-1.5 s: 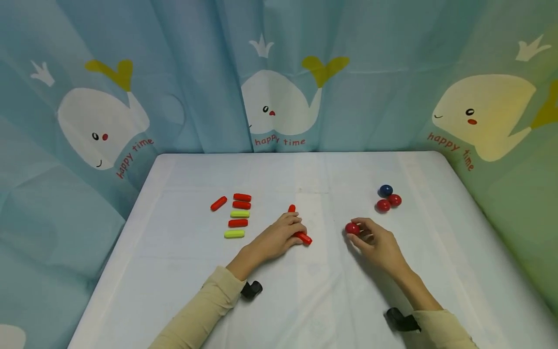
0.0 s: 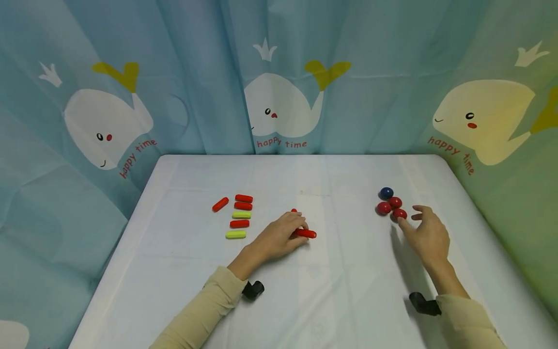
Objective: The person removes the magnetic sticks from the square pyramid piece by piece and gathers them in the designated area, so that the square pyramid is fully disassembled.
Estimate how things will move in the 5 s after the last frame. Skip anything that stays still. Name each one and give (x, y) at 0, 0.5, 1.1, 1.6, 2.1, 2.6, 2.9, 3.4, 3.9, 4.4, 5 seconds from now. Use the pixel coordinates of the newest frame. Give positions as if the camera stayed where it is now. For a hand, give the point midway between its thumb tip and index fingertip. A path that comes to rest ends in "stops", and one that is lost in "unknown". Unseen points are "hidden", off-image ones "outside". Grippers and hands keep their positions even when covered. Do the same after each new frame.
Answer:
red magnetic ball: hidden (298, 230) (313, 237) (315, 239) (318, 235) (318, 235) (317, 234) (317, 234) (317, 235) (317, 237) (317, 245)
red magnetic stick: (295, 214) (296, 224) (297, 236) (298, 238) (284, 233) (260, 223) (226, 215) (218, 219) stops
red magnetic stick: (306, 234) (291, 215) (315, 223) (323, 226) (328, 224) (328, 224) (329, 224) (329, 224) (329, 224) (319, 221) (309, 231)
left hand: (317, 237) (308, 233) (309, 239) (311, 241) (296, 238) (272, 227) (239, 218) (228, 222) (228, 221) (254, 215) (306, 226)
right hand: (417, 214) (401, 218) (341, 235) (324, 243) (326, 237) (327, 238) (327, 237) (326, 237) (326, 238) (326, 240) (325, 250)

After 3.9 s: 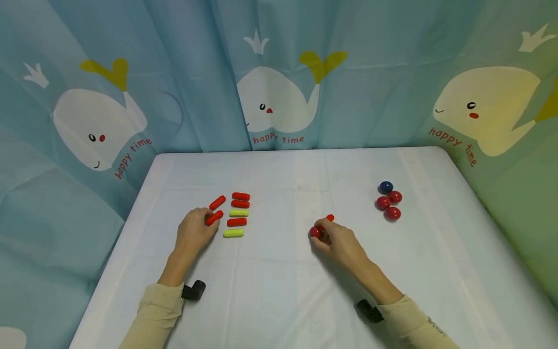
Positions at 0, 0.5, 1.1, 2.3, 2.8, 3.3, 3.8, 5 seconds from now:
red magnetic ball: (315, 233) (315, 235) (315, 243) (325, 234) (336, 239) (376, 229) (414, 214) (409, 213)
red magnetic stick: (327, 221) (317, 218) (306, 228) (295, 242) (289, 238) (245, 225) (211, 229) (210, 232)
left hand: (225, 220) (251, 213) (303, 224) (304, 244) (299, 240) (255, 228) (221, 232) (219, 234)
right hand: (325, 235) (324, 237) (323, 248) (332, 239) (346, 242) (385, 232) (423, 213) (424, 216)

